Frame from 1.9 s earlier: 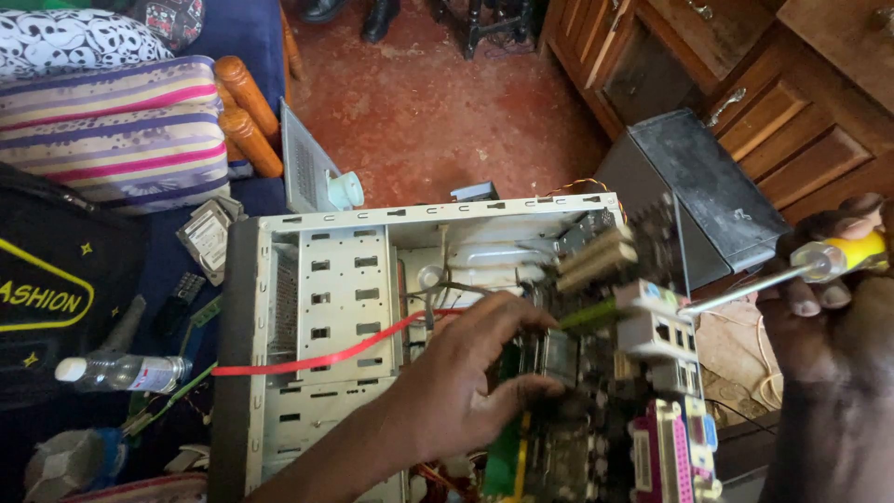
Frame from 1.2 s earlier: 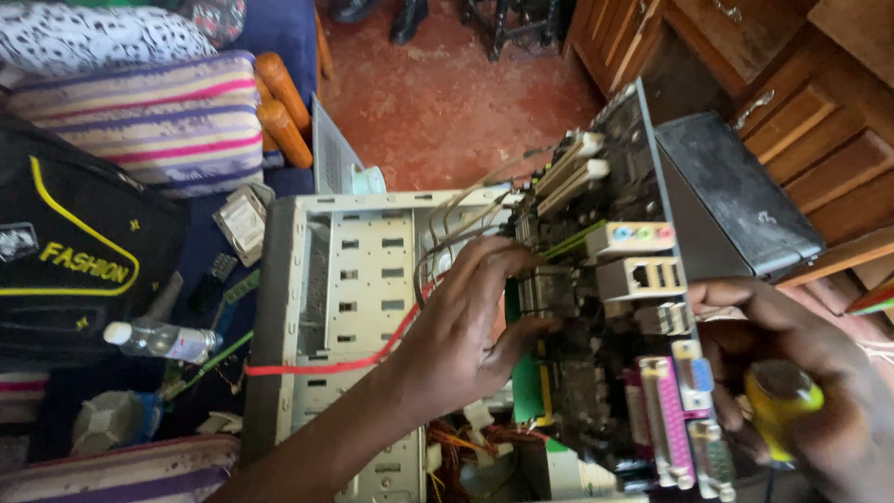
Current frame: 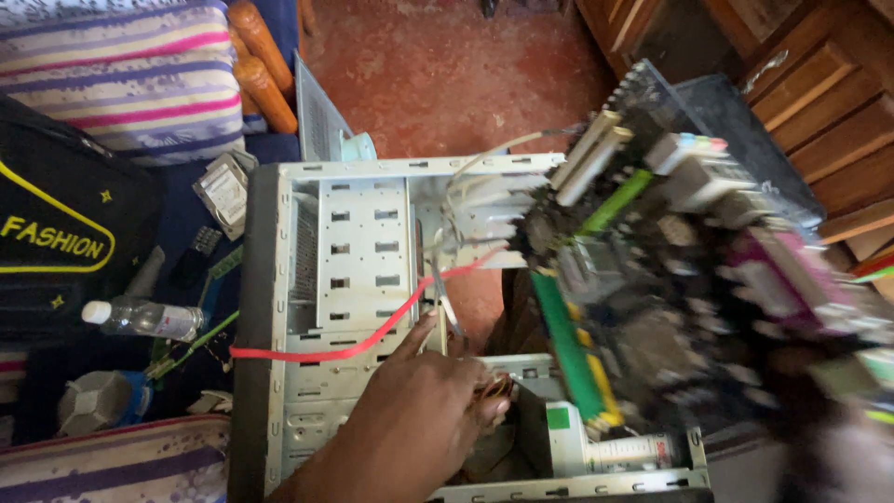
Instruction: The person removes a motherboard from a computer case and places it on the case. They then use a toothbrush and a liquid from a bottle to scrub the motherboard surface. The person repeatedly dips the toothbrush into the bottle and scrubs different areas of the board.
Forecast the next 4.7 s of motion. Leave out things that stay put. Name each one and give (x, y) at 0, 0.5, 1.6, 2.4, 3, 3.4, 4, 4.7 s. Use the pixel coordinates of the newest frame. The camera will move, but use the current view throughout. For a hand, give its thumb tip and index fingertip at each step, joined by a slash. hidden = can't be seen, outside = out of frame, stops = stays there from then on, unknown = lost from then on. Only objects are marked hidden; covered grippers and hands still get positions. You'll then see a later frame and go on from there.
blue motherboard: (700, 264) (731, 255) (716, 295) (758, 251) (599, 129) (464, 190) (442, 190) (445, 187)
yellow-handled screwdriver: hidden hidden (856, 337) hidden hidden hidden (579, 247) (575, 247)
red SATA cable: (370, 342) (364, 259) (376, 329) stops
dark grey SATA cable: (447, 307) (550, 330) (556, 350) (552, 365) (552, 365) (577, 351) (610, 332) (598, 329)
left hand: (502, 404)/(487, 398) (561, 282)/(538, 269) (555, 269)/(549, 300) (578, 267)/(553, 296) (413, 152)/(384, 32) (357, 172)/(381, 172) (352, 182)/(373, 173) (353, 184)/(375, 176)

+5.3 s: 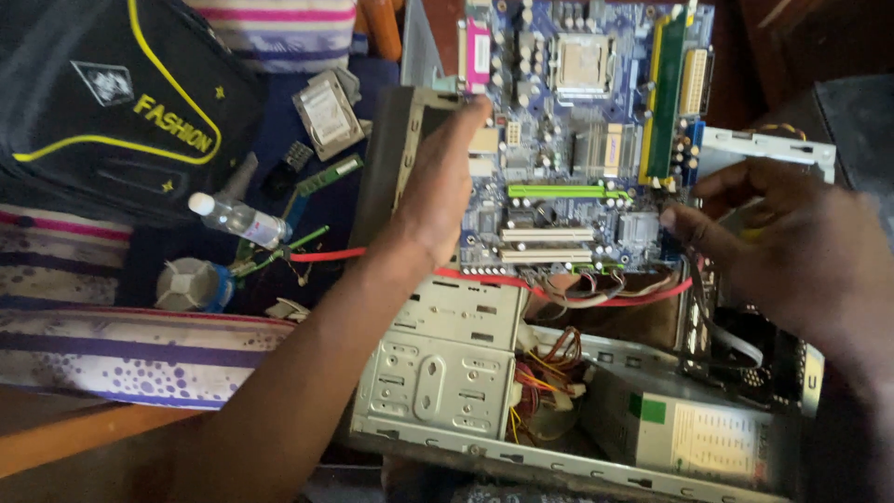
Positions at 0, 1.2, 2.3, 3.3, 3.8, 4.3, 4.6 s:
blue motherboard: (580, 133) (550, 124) (549, 128) (578, 129) (568, 135) (547, 162) (554, 162)
yellow-handled screwdriver: (754, 232) (819, 385) (824, 306) (744, 222) (699, 175) (888, 270) (892, 282)
dark grey SATA cable: (712, 324) hidden (740, 259) hidden hidden hidden hidden
left hand: (477, 110)/(490, 99) (433, 112)/(437, 104) (436, 113)/(438, 96) (445, 123)/(456, 110) (446, 148)/(451, 117) (440, 126)/(449, 113) (447, 122)/(470, 127)
right hand: (672, 217)/(700, 202) (585, 341)/(581, 322) (738, 280)/(724, 286) (652, 238)/(654, 206) (617, 185)/(630, 127) (611, 192)/(617, 129) (613, 194)/(616, 129)

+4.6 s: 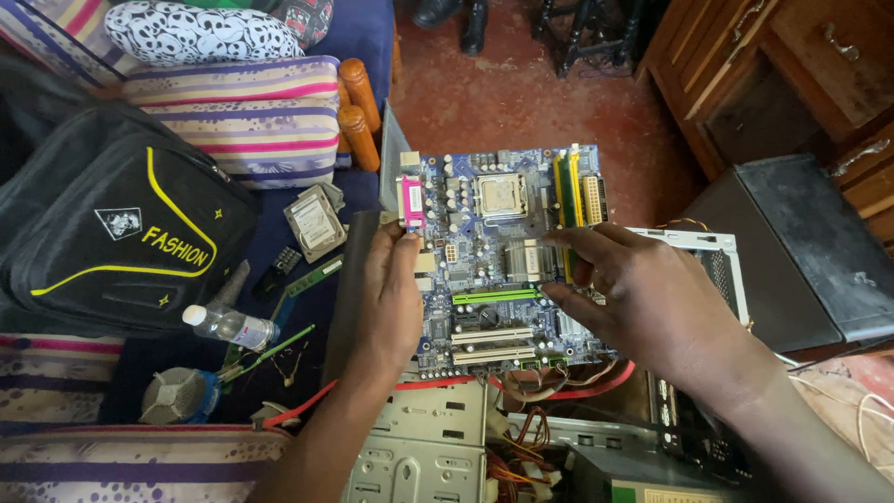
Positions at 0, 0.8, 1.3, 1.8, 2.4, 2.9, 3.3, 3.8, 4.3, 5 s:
yellow-handled screwdriver: (775, 356) (744, 301) (738, 341) hidden hidden hidden hidden hidden hidden hidden
left hand: (408, 238)/(429, 240) (436, 272)/(402, 225) (449, 275)/(401, 227) (456, 275)/(403, 228) (451, 276)/(399, 227) (511, 224)/(507, 180) (520, 218)/(518, 174) (514, 215)/(521, 179) (515, 218)/(517, 173) (478, 217)/(465, 159)
right hand: (549, 291)/(544, 238) (495, 306)/(493, 224) (492, 297)/(491, 222) (506, 286)/(490, 225) (513, 280)/(530, 224) (532, 215)/(542, 215) (555, 215)/(558, 210) stops

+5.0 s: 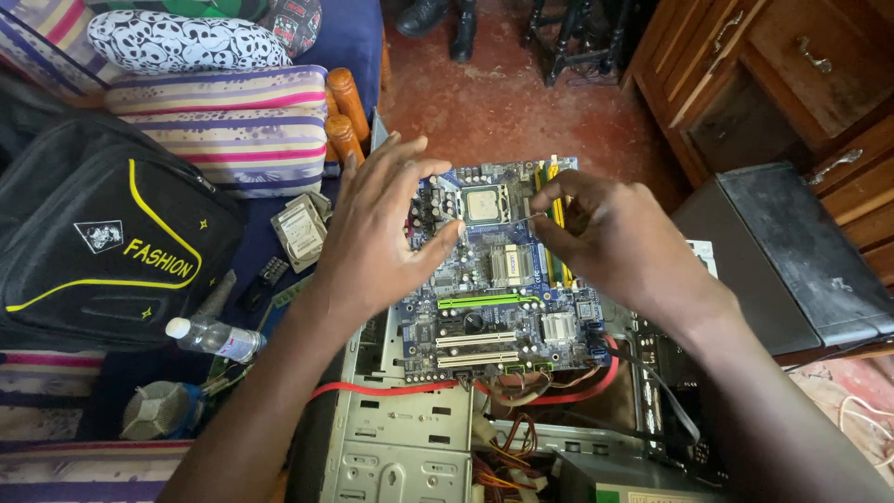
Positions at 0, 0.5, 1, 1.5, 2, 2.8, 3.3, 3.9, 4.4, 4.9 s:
yellow-handled screwdriver: hidden (602, 364) (436, 353) (391, 398) (230, 347) (288, 334) (275, 359) (289, 387) stops
green toothbrush: (257, 362) (257, 362) (257, 362) (257, 362) hidden hidden hidden (251, 356) (296, 336) (380, 279)
clear plastic bottle: (219, 338) (219, 338) (219, 338) (219, 338) (219, 338) (219, 338) (219, 338) (219, 338) (219, 338) (190, 323)
white bottle cap: (177, 328) (177, 328) (177, 328) (177, 328) (177, 328) (177, 328) (177, 328) (177, 328) (177, 328) (157, 309)
left hand: (458, 225)/(445, 168) (484, 328)/(556, 365) (442, 371)/(471, 391) (417, 350)/(437, 330) (237, 363)/(250, 347) (281, 360)/(270, 344) (273, 411)/(267, 359) (231, 394)/(241, 377) (257, 344)/(204, 303) (217, 312)/(189, 312)
right hand: (537, 227)/(533, 219) (532, 459)/(499, 437) (475, 448)/(481, 450) (416, 303)/(394, 265) (316, 302)/(291, 246) (319, 327)/(309, 280) (263, 366)/(250, 318) (261, 363)/(254, 318) (326, 335)/(331, 321) (422, 296)/(413, 271)

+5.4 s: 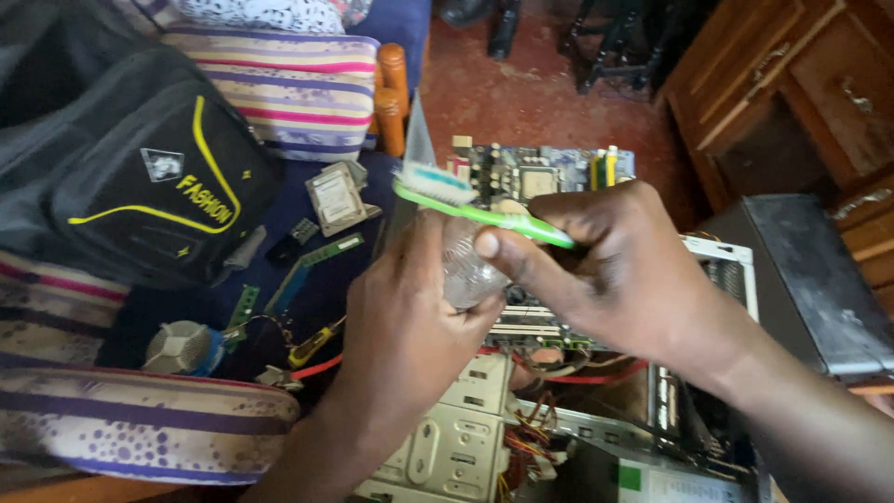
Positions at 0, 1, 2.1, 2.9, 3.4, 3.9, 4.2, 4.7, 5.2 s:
green toothbrush: (489, 217) (536, 332) (551, 387) (556, 391) (441, 444) (535, 379) (653, 294) (628, 260) (581, 258)
clear plastic bottle: (472, 263) (490, 325) (483, 318) (451, 353) (375, 275) (417, 265) (468, 255) (481, 254) (492, 252)
white bottle cap: (508, 214) (538, 301) (525, 305) (550, 313) (490, 360) (451, 392) stops
left hand: (490, 289)/(456, 210) (540, 319)/(564, 332) (527, 362)/(520, 306) (474, 393)/(503, 303) (426, 305)/(396, 239) (461, 299)/(433, 235) (486, 280)/(482, 220) (488, 277)/(497, 219) (489, 281)/(506, 209)
right hand: (491, 244)/(566, 278) (567, 342)/(525, 271) (545, 329)/(512, 304) (563, 331)/(512, 300) (450, 398)/(456, 391) (556, 400)/(542, 389) (687, 325)/(672, 287) (684, 304)/(649, 254) (600, 273)/(573, 252)

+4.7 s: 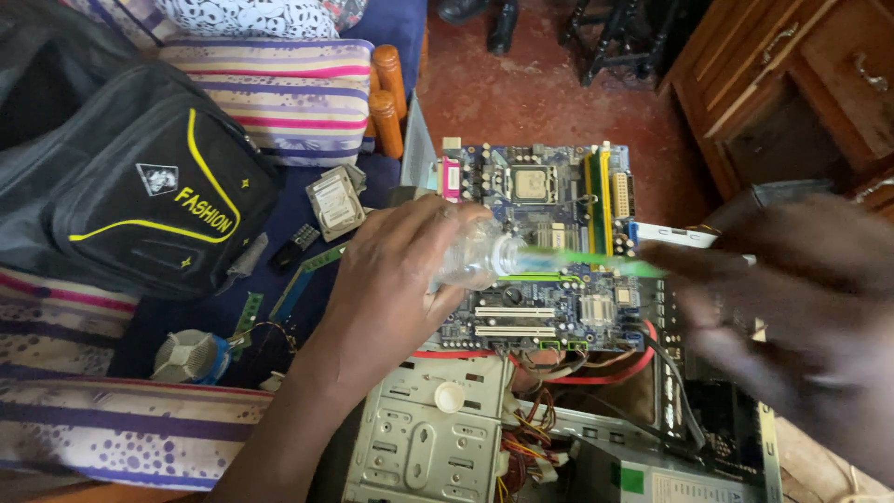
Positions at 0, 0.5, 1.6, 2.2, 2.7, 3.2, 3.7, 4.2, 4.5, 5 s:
green toothbrush: (608, 261) (560, 259) (569, 222) (518, 280) (533, 292) (504, 297) (497, 251) (494, 254) (493, 252) (498, 264)
clear plastic bottle: (472, 256) (484, 252) (446, 248) (378, 230) (422, 250) (421, 246) (425, 252) stops
left hand: (481, 278)/(486, 219) (484, 282)/(496, 208) (469, 274)/(445, 211) (429, 240)/(401, 198) (463, 265)/(455, 218) (463, 264)/(451, 209) (464, 268)/(450, 224) (463, 270)/(451, 229) stops
right hand: (677, 302)/(639, 251) (590, 272)/(563, 251) (626, 236)/(622, 217) (563, 298)/(543, 277) (588, 318)/(547, 298) (593, 287)/(532, 284) (521, 249)/(513, 240) (500, 235)/(492, 234) (502, 227)/(493, 225) (520, 243)/(502, 235)

